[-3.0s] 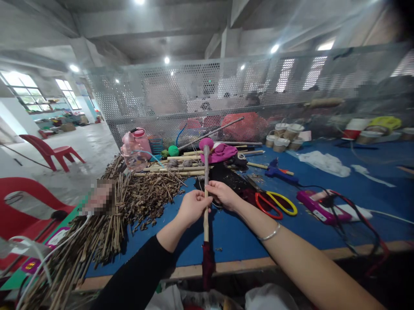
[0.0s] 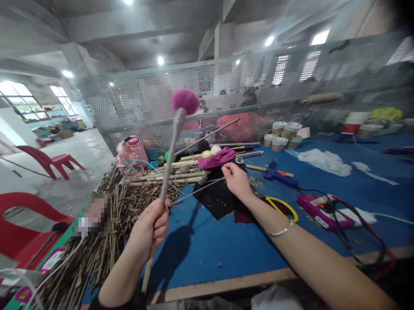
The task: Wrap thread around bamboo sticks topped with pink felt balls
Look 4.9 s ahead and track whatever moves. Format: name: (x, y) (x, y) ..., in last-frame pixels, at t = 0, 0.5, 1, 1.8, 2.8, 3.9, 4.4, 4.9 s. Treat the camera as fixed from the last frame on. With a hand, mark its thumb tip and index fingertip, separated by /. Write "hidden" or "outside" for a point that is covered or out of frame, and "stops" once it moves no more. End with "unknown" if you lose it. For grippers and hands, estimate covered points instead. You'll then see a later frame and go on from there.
bamboo stick with pink felt ball: (163, 196) (141, 209) (115, 224) (172, 222) (131, 228) (149, 224) (112, 224) (100, 232)
grey thread: (197, 190) (160, 221) (202, 229) (192, 226) (207, 234) (202, 242) (202, 233) (205, 212)
right hand: (224, 168)/(223, 170) (230, 156)/(229, 164) (232, 178)/(229, 176) (205, 214)/(209, 209) (259, 171)/(267, 171) (234, 259)/(215, 238) (257, 198)/(246, 200) (291, 161)/(297, 168)

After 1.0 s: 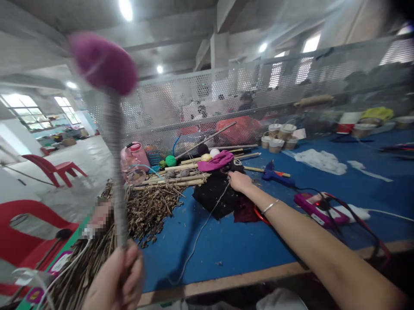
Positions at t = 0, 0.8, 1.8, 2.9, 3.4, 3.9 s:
bamboo stick with pink felt ball: (120, 224) (173, 222) (135, 228) (152, 223) (118, 223) (107, 232)
grey thread: (202, 229) (192, 225) (207, 232) (202, 240) (201, 231) (203, 211)
left hand: (131, 243)/(136, 263) (177, 218)/(176, 233) (144, 229)/(144, 243) (156, 235)/(157, 251) (126, 238)/(129, 245) (116, 242)/(122, 252)
right hand: (230, 180)/(228, 178) (204, 214)/(207, 209) (253, 172)/(261, 172) (233, 255)/(215, 237) (253, 197)/(243, 200) (283, 161)/(289, 168)

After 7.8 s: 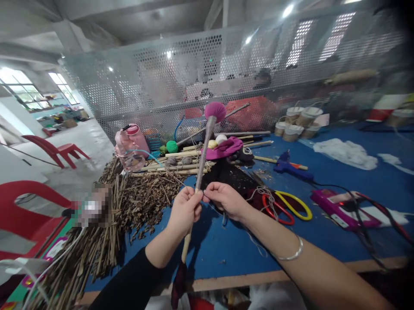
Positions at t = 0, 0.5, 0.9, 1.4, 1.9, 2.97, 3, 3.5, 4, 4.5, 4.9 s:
bamboo stick with pink felt ball: (197, 193) (204, 194) (203, 195) (205, 196) (208, 198) (206, 201) (206, 201) (205, 203) (201, 200) (196, 200) (198, 205)
grey thread: (264, 198) (264, 197) (264, 196) (266, 196) (263, 196) (258, 195) (258, 195) (258, 195) (250, 195) (247, 196) (248, 198)
left hand: (205, 191)/(195, 195) (207, 193)/(206, 201) (203, 192)/(208, 203) (212, 201)/(205, 206) (213, 202)/(207, 203) (198, 195)/(196, 191) (197, 195)/(196, 191) (213, 214)/(204, 221) (204, 198)/(210, 207) (202, 200)/(198, 203) (202, 206)/(199, 207)
right hand: (204, 190)/(208, 195) (206, 194)/(199, 184) (206, 193)/(198, 188) (208, 189)/(202, 192) (206, 189)/(206, 190) (203, 193)/(206, 196) (203, 193)/(206, 196) (201, 195)/(204, 197) (196, 188)/(199, 193) (195, 189)/(195, 193) (195, 192)/(201, 196)

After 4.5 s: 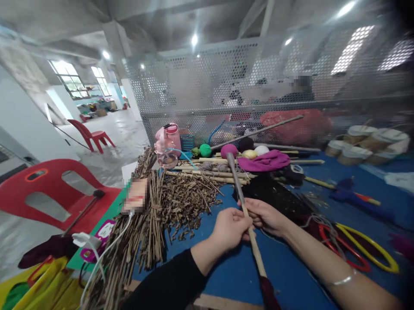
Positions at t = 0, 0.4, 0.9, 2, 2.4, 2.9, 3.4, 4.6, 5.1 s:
bamboo stick with pink felt ball: (246, 217) (251, 225) (258, 229) (258, 233) (259, 231) (259, 234) (260, 220) (255, 228) (259, 229)
grey thread: (323, 231) (328, 235) (332, 231) (335, 238) (340, 239) (337, 238) (339, 236) (332, 237) (334, 237)
left hand: (258, 220)/(249, 221) (260, 228)/(251, 226) (265, 225)/(263, 231) (269, 229)/(266, 229) (264, 225)/(268, 232) (267, 226)/(266, 231) (272, 229)/(258, 230) (270, 233)/(260, 233) (273, 234)/(265, 236)
right hand: (245, 205)/(242, 208) (249, 209)/(252, 214) (258, 212)/(261, 218) (258, 209)/(258, 213) (261, 207)/(257, 210) (256, 210)/(252, 209) (257, 207)/(256, 209) (252, 215)/(253, 214) (255, 213)/(253, 212)

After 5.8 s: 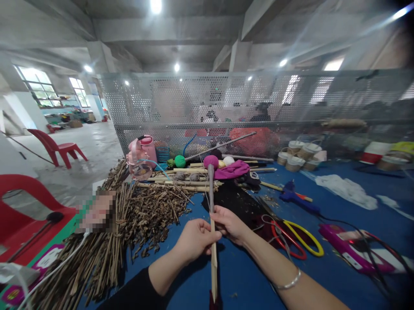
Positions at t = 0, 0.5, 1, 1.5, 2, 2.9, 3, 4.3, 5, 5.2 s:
grey thread: (268, 226) (268, 225) (268, 227) (268, 229) (266, 231) (264, 234) (263, 234) (219, 200) stops

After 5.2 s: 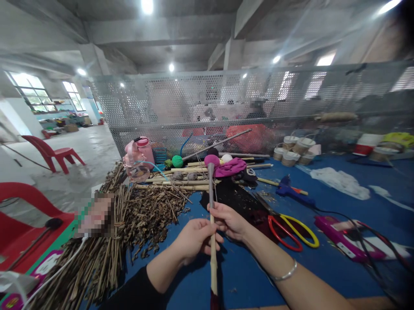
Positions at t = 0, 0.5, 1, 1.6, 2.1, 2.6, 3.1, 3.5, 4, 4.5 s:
bamboo stick with pink felt ball: (212, 224) (212, 223) (212, 222) (209, 232) (205, 235) (201, 231) (204, 232) (205, 232) (203, 226) (203, 226)
grey thread: (217, 195) (216, 195) (217, 195) (234, 248) (235, 253) (236, 251) (222, 211) (223, 213) (237, 251) (238, 252)
blue hot glue gun: (290, 189) (290, 189) (290, 189) (290, 189) (290, 189) (290, 189) (290, 189) (290, 189) (284, 184) (277, 176)
left hand: (219, 223)/(217, 230) (216, 221)/(216, 230) (217, 224)/(215, 230) (217, 231)/(215, 235) (211, 228)/(210, 227) (207, 225)/(204, 221) stops
right hand: (208, 210)/(210, 210) (208, 210)/(210, 211) (208, 210)/(210, 211) (208, 216)/(211, 217) (209, 218)/(212, 219) (209, 222)/(208, 215) (208, 230)/(210, 227) (208, 237)/(211, 232) unknown

